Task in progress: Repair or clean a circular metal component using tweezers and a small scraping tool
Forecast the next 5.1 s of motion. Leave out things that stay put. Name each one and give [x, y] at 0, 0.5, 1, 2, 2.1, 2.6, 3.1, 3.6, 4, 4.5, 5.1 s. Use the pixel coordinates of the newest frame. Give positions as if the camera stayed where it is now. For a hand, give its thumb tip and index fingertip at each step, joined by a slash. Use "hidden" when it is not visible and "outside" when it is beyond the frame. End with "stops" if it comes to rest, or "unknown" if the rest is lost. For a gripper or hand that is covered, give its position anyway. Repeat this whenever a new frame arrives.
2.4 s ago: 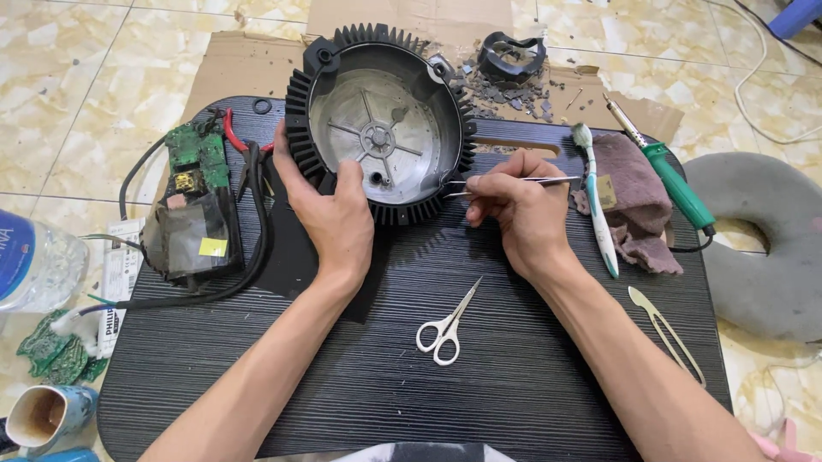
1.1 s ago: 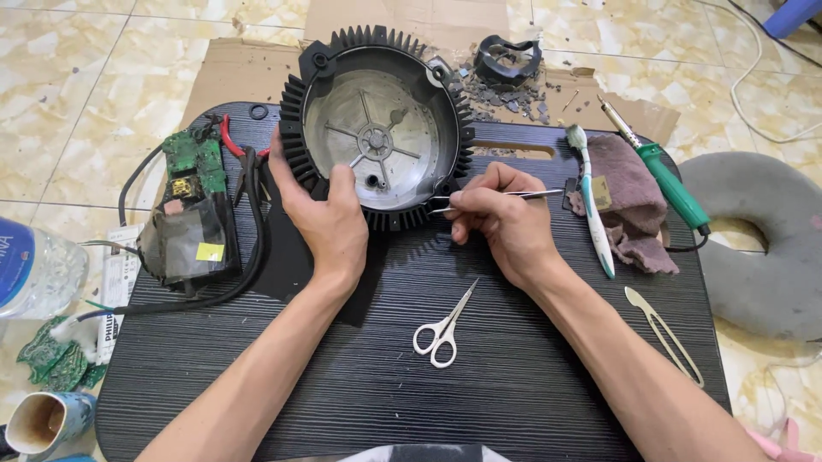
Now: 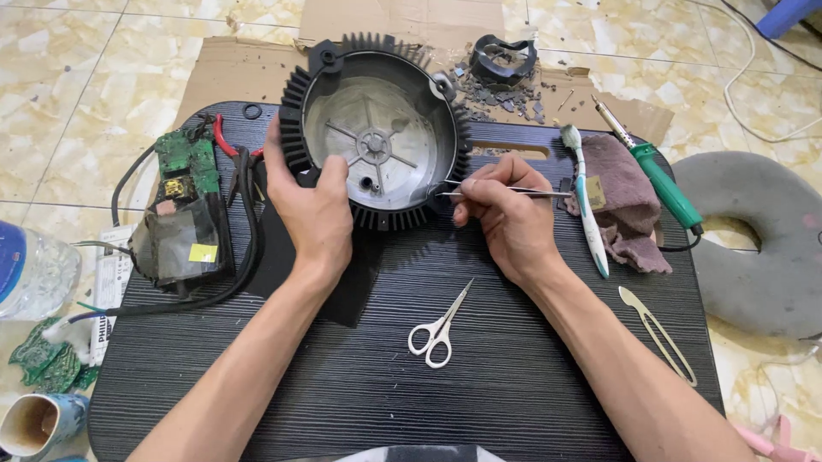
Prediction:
metal tweezers: [509, 191] [498, 198] [488, 223] [487, 223] [491, 214] [493, 209] [495, 205] [491, 207] stops
left hand: [338, 167]/[283, 111] [370, 176]/[296, 129] [358, 178]/[284, 106] [356, 180]/[284, 107] [354, 182]/[283, 109] [352, 184]/[282, 110] [352, 184]/[281, 113] stops
right hand: [465, 184]/[486, 195] [453, 188]/[472, 193] [439, 201]/[462, 212] [436, 207]/[455, 215] [440, 205]/[458, 214] [442, 196]/[461, 209] [443, 193]/[463, 206] [441, 194]/[459, 208] stops

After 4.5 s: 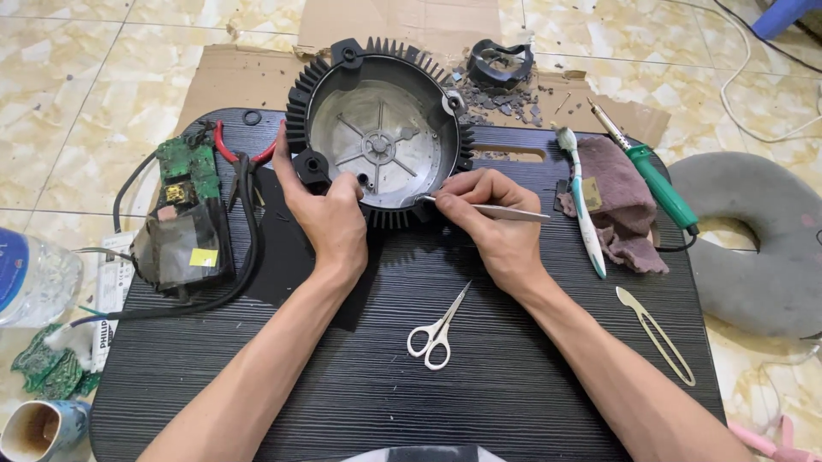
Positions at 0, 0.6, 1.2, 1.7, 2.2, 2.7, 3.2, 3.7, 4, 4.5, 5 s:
metal tweezers: [488, 209] [485, 215] [481, 214] [493, 211] [492, 209] [493, 211] [480, 217] [491, 214] [492, 209] [493, 213] [516, 203]
right hand: [436, 198]/[456, 213] [433, 202]/[453, 214] [428, 200]/[450, 213] [441, 192]/[459, 209] [441, 190]/[461, 209] [442, 190]/[462, 208] [428, 201]/[449, 217] [442, 189]/[461, 210] [442, 186]/[460, 207] [445, 188]/[462, 206] [465, 171]/[480, 193]

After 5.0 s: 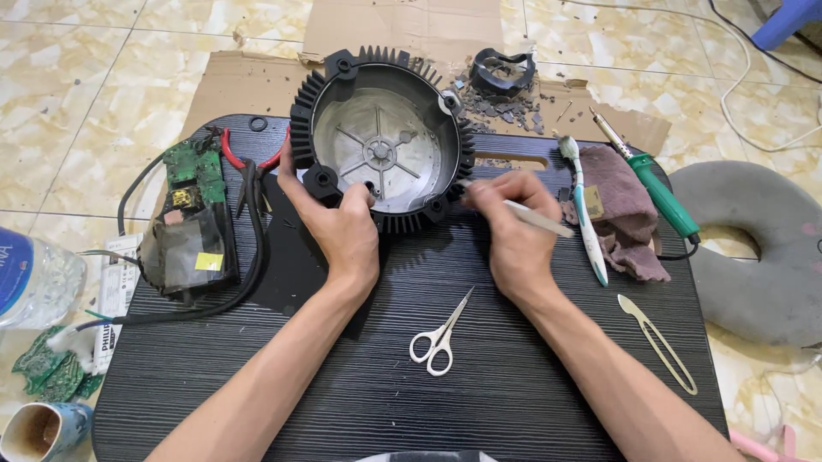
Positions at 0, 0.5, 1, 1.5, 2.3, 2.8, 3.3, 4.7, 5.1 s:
round black finned metal housing: [381, 145] [442, 168] [457, 173] [456, 180] [424, 175] [395, 148] [397, 141] stops
metal tweezers: [520, 210] [552, 177] [570, 188] [569, 194] [533, 176] [543, 212] [503, 230] [495, 235] [494, 236]
black sandpaper sheet: [290, 259] [290, 259] [280, 254] [286, 186] [276, 246] stops
left hand: [364, 201]/[286, 139] [409, 202]/[355, 131] [368, 221]/[347, 195] [372, 245]/[355, 186] [390, 188]/[335, 160] [363, 191]/[307, 156] [360, 181]/[307, 139] [360, 191]/[307, 151] [361, 191]/[311, 147]
right hand: [470, 179]/[485, 200] [488, 164]/[513, 144] [512, 178]/[532, 152] [514, 184]/[534, 158] [479, 162]/[498, 142] [533, 156]/[501, 140] [448, 213]/[461, 202] [450, 211]/[461, 215] [447, 213]/[458, 217]

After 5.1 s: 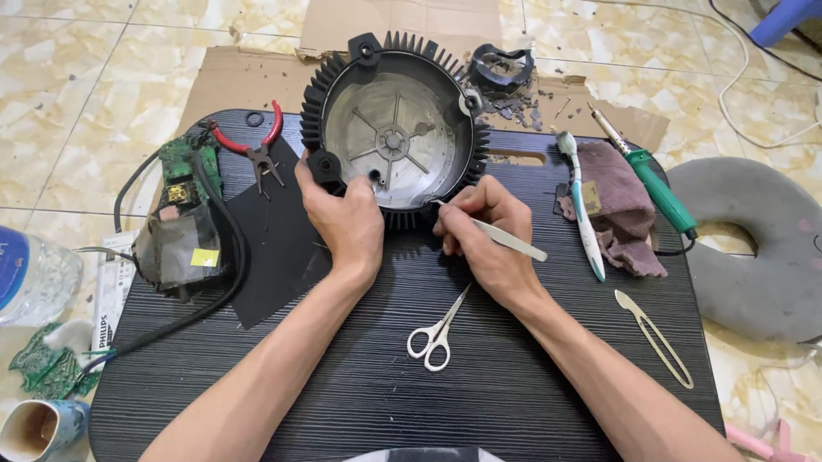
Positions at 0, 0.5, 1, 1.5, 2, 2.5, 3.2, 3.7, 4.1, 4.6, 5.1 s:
metal tweezers: [492, 232] [486, 233] [476, 241] [483, 232] [495, 217] [492, 221] [490, 220] [496, 210] [492, 218] stops

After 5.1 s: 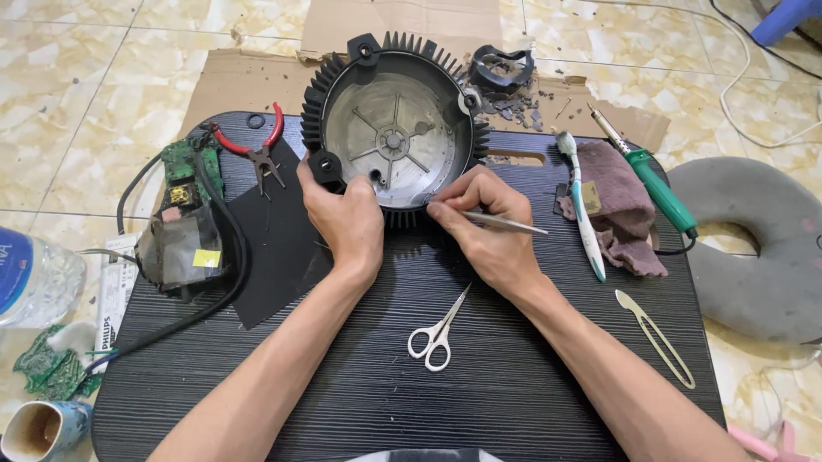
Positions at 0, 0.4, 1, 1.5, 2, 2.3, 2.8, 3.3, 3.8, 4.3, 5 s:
right hand: [429, 204]/[449, 213] [432, 199]/[452, 210] [428, 206]/[449, 215] [432, 204]/[452, 214] [428, 203]/[449, 213] [435, 198]/[454, 210] [429, 204]/[449, 215] [427, 202]/[448, 213] [435, 194]/[455, 200] [448, 203]/[466, 211] [442, 201]/[458, 214]

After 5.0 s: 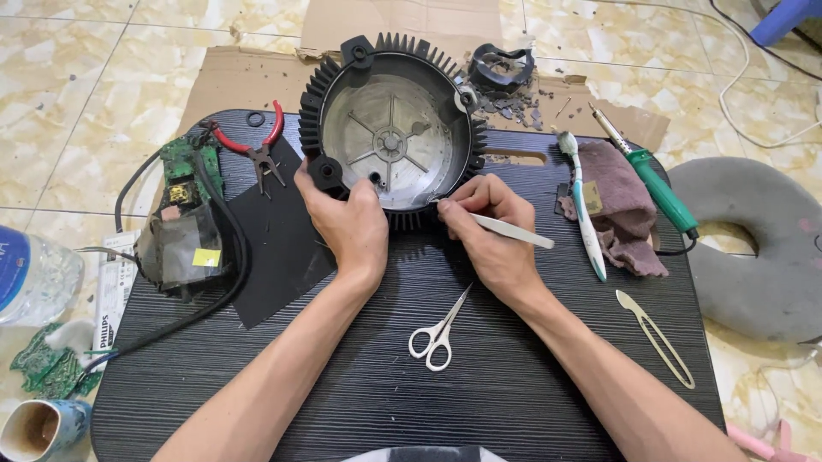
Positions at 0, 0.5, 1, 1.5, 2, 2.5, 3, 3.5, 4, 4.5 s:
metal tweezers: [496, 226] [497, 224] [506, 219] [493, 229] [500, 226] [491, 234] [484, 239] [480, 241] [490, 233] [485, 237]
right hand: [443, 201]/[460, 214] [447, 199]/[463, 211] [458, 190]/[474, 208] [440, 204]/[456, 219] [449, 198]/[465, 215] [444, 203]/[458, 218] [439, 204]/[454, 220] [433, 208]/[447, 224] [444, 198]/[452, 215] [438, 205]/[448, 219]

